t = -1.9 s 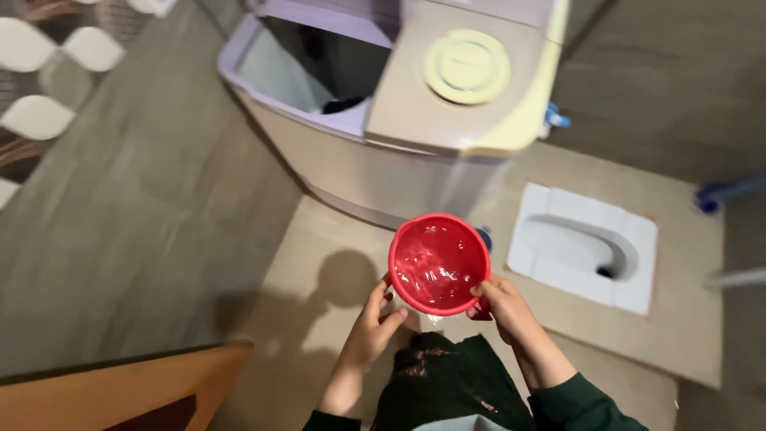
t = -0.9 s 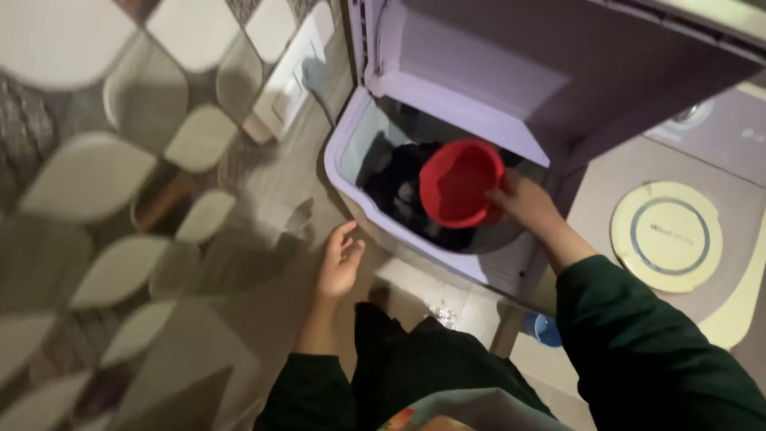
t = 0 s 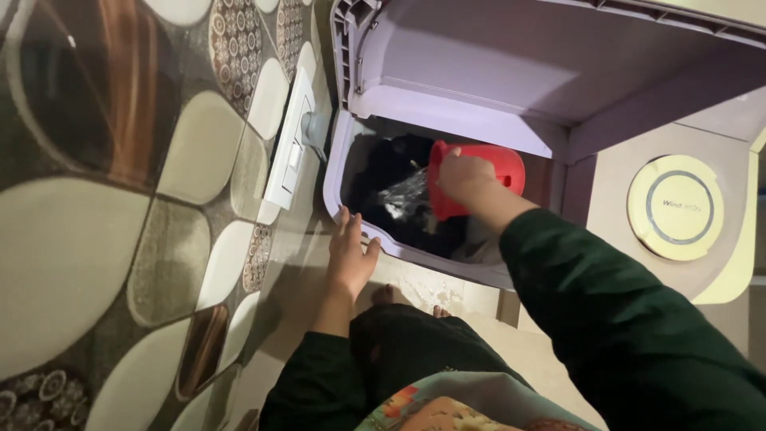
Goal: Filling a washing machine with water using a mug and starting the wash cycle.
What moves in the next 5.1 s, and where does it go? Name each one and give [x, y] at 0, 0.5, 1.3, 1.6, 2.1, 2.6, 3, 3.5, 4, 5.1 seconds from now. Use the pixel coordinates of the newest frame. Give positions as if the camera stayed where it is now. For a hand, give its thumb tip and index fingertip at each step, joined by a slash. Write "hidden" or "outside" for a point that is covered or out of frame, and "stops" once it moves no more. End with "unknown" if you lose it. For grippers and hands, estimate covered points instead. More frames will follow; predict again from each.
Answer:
red plastic mug: [476, 180] [464, 186] [617, 284] outside outside outside outside outside outside outside
left hand: [377, 240]/[357, 214] [375, 239]/[358, 216] [474, 252]/[500, 234] [601, 360]/[613, 349] outside outside outside outside outside outside
right hand: [439, 179]/[459, 147] [425, 192]/[432, 165] [683, 336]/[659, 295] outside outside outside outside outside outside outside

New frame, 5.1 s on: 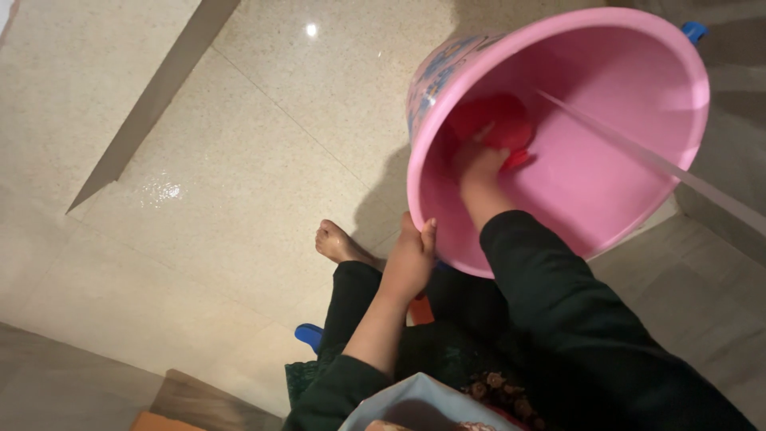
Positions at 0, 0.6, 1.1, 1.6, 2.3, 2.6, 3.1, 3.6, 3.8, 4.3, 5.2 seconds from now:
red plastic mug: [493, 129] [493, 127] [565, 286] hidden hidden hidden hidden outside outside outside hidden
pink bucket with blue flowers: [557, 141] [549, 159] [532, 176] stops
left hand: [432, 221]/[422, 220] [428, 215]/[413, 209] [337, 313]/[351, 299] outside outside outside outside outside outside outside outside
right hand: [469, 150]/[487, 126] [525, 155]/[524, 126] [620, 348]/[617, 323] unknown

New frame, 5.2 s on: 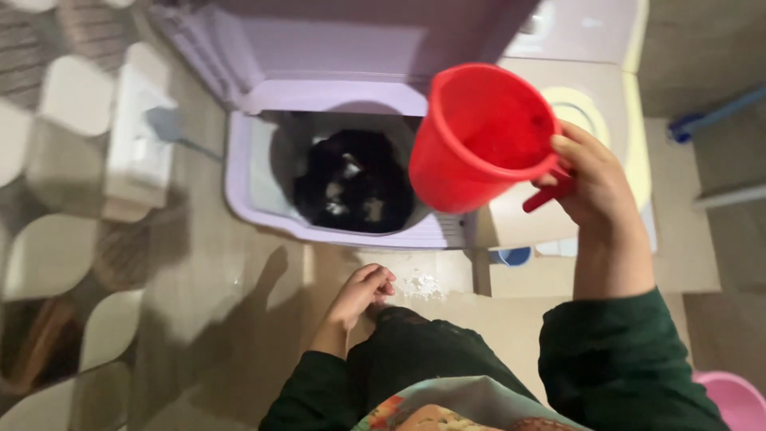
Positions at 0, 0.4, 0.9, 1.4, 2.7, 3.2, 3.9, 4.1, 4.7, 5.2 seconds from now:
red plastic mug: [483, 138] [718, 310] outside outside [694, 414] [651, 405] [648, 403] [647, 403] [645, 401] [710, 428]
pink bucket with blue flowers: [730, 401] [730, 401] [730, 401] [730, 401] [702, 418] [738, 411] [731, 416] [729, 417] [725, 415] [696, 423]
left hand: [383, 270]/[390, 280] [491, 299]/[494, 307] outside outside [655, 411]/[644, 407] outside/[718, 428] outside outside outside/[700, 429] [649, 416]/[647, 410]
right hand: [559, 140]/[536, 127] outside outside outside [700, 423]/[711, 424] [649, 403]/[655, 407] [650, 410]/[653, 411] [650, 406]/[653, 407] [654, 420]/[657, 421] outside

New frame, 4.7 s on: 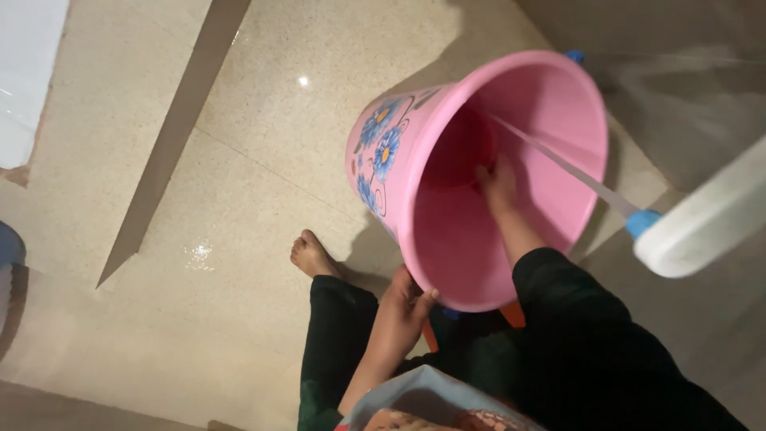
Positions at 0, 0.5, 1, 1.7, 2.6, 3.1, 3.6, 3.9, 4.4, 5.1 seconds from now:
red plastic mug: [458, 146] [481, 211] [467, 360] hidden outside outside outside outside outside outside
left hand: [436, 292]/[433, 266] [396, 257]/[397, 241] [317, 361]/[323, 337] outside outside outside outside outside outside outside
right hand: [479, 169]/[490, 158] [513, 242]/[513, 227] [549, 424]/[554, 386] unknown

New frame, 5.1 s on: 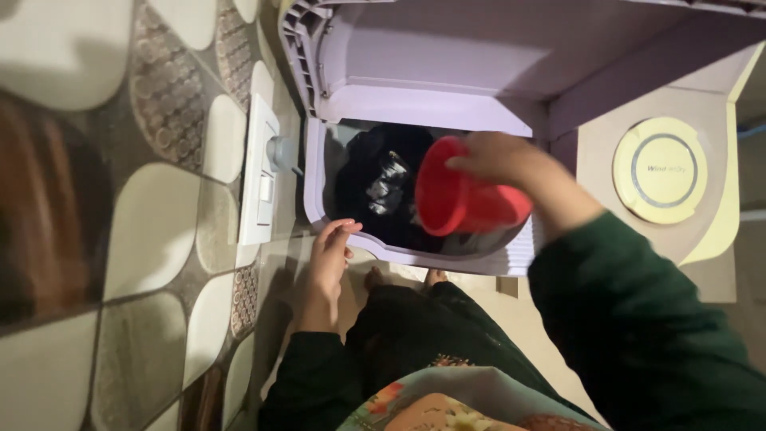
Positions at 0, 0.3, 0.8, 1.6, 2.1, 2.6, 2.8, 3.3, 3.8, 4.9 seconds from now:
red plastic mug: [469, 187] [558, 205] [715, 422] outside outside outside outside outside outside [633, 389]
left hand: [347, 226]/[354, 223] [363, 228]/[369, 226] [526, 313]/[527, 314] outside outside outside outside [669, 387]/[657, 367] [694, 404]/[688, 399] [718, 425]/[705, 407]
right hand: [450, 164]/[458, 155] [627, 195]/[616, 205] outside outside outside outside outside outside outside [650, 396]/[644, 394]

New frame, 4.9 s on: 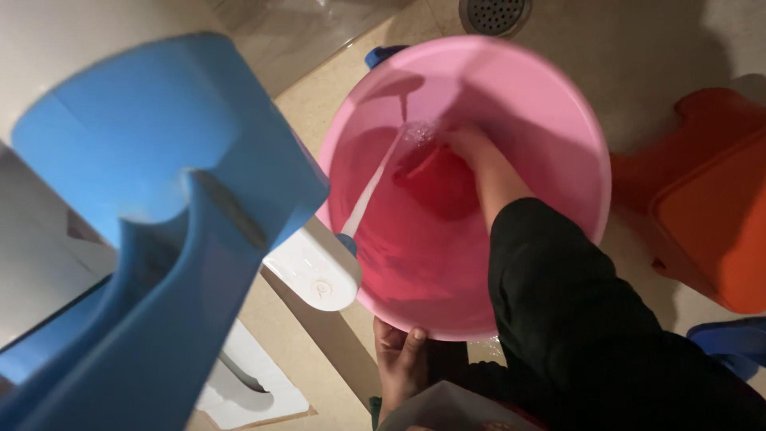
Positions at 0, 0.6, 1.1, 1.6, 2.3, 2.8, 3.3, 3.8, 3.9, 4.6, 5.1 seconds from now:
red plastic mug: [440, 180] [422, 136] [450, 208] outside outside outside outside outside outside outside outside
pink bucket with blue flowers: [462, 188] [441, 182] [433, 201] stops
blue tap handle: [174, 168] [174, 168] [174, 168] [174, 168] [325, 79] [323, 82] [314, 97] [309, 210] [309, 210] [309, 210] hidden
left hand: [419, 329]/[396, 291] [393, 312]/[385, 291] [404, 324]/[398, 304] unknown
right hand: [437, 135]/[439, 131] [455, 152]/[461, 145] [514, 242]/[514, 230] outside outside outside outside outside outside outside outside

